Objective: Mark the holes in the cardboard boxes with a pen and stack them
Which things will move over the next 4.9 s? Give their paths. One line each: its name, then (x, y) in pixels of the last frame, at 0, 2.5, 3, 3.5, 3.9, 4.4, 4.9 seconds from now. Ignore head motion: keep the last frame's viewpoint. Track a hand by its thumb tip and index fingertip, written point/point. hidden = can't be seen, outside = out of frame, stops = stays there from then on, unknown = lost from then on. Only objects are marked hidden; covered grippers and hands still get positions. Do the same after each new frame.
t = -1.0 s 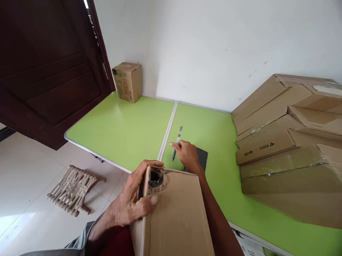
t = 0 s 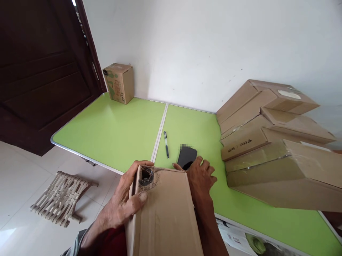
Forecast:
smartphone in clear case: (186, 159) hidden hidden (248, 192) (196, 170) (194, 169) (192, 171)
small plain cardboard box: (163, 215) (155, 242) (152, 246) (166, 224) (164, 218) (163, 219) (162, 220)
left hand: (147, 195)/(149, 167) (154, 198)/(152, 165) (157, 203)/(157, 164) (150, 196)/(152, 168) (148, 193)/(150, 166) (146, 194)/(149, 166) (145, 190)/(149, 166)

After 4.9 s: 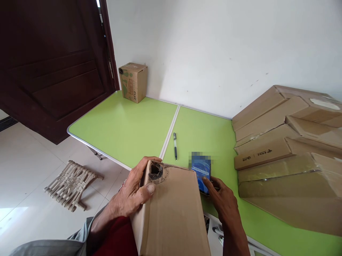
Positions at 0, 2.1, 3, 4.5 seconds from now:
small plain cardboard box: (170, 213) (120, 123) (124, 96) (137, 89)
left hand: (156, 183)/(159, 162) (95, 117)/(110, 120) (132, 111)/(112, 107) (247, 161)/(231, 140)
right hand: (203, 176)/(204, 178) (133, 132)/(128, 137) (140, 130)/(137, 137) unknown

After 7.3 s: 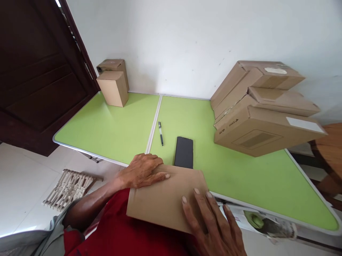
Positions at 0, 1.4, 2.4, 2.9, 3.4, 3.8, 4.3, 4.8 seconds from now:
black and clear pen: (161, 134) (161, 134) (161, 128) (171, 123) (178, 151) (187, 161) (180, 156) (197, 158)
taped brown cardboard box: (167, 198) (133, 176) (134, 180) (137, 179) (137, 179) stops
left hand: (171, 174)/(157, 174) (82, 121)/(118, 116) (127, 143)/(135, 141) (125, 139)/(136, 141) (127, 139)/(136, 144) stops
right hand: (194, 224)/(180, 202) (148, 187)/(152, 158) (165, 135)/(159, 137) (165, 127)/(164, 129) (177, 142)/(178, 128) (186, 149)/(184, 131) (181, 145)/(175, 135) (185, 146)/(178, 144)

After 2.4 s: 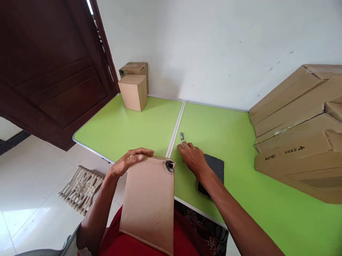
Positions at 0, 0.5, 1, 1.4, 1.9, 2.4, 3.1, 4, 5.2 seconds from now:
black and clear pen: (183, 141) (201, 141) (218, 191) (235, 212) (222, 199) (248, 207) (249, 194) (277, 239) (201, 200)
taped brown cardboard box: (149, 203) (151, 201) (152, 201) (153, 201) (154, 198) (154, 199) (151, 207) (161, 214) (151, 215)
left hand: (143, 156)/(152, 153) (141, 151)/(153, 154) (144, 151)/(153, 157) (144, 151)/(152, 157) (145, 149)/(153, 157) (144, 149)/(150, 158) (141, 155)/(153, 159) (147, 162)/(162, 163) (167, 173)/(156, 170)
right hand: (187, 150)/(179, 150) (192, 145)/(190, 146) (217, 178)/(218, 157) (233, 193)/(226, 161) (225, 183)/(211, 164) (226, 183)/(213, 176) (238, 185)/(221, 181) (243, 209)/(228, 199) (180, 179)/(177, 171)

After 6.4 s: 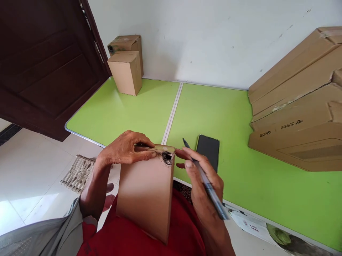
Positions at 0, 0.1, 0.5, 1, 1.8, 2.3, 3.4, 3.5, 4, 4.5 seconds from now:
black and clear pen: (206, 181) (229, 183) (247, 198) (249, 197) (246, 187) (211, 143) (179, 150) stops
left hand: (156, 154)/(156, 151) (158, 154)/(158, 151) (163, 158)/(158, 151) (162, 155)/(158, 151) (159, 152)/(156, 150) (154, 151)/(152, 150) (151, 149)/(150, 149) stops
right hand: (186, 160)/(182, 148) (197, 160)/(190, 151) (217, 175)/(206, 165) (195, 173)/(188, 167) (199, 172)/(192, 176) (193, 136)/(189, 133) (188, 149)/(176, 144) stops

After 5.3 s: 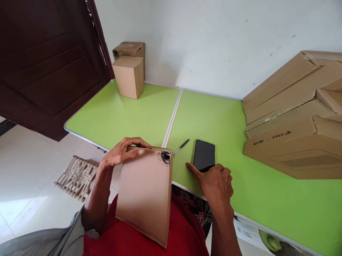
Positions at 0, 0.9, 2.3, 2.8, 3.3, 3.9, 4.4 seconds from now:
smartphone in clear case: (204, 156) (227, 193) (212, 184) (212, 191) (214, 180) (202, 159) (196, 153)
left hand: (144, 151)/(151, 150) (154, 149)/(155, 151) (151, 148)/(151, 150) stops
right hand: (189, 162)/(212, 166) (221, 213)/(204, 197) (250, 195)/(194, 178) (254, 204)/(193, 187) (227, 180)/(207, 175) (210, 156)/(204, 163) (200, 155)/(202, 154)

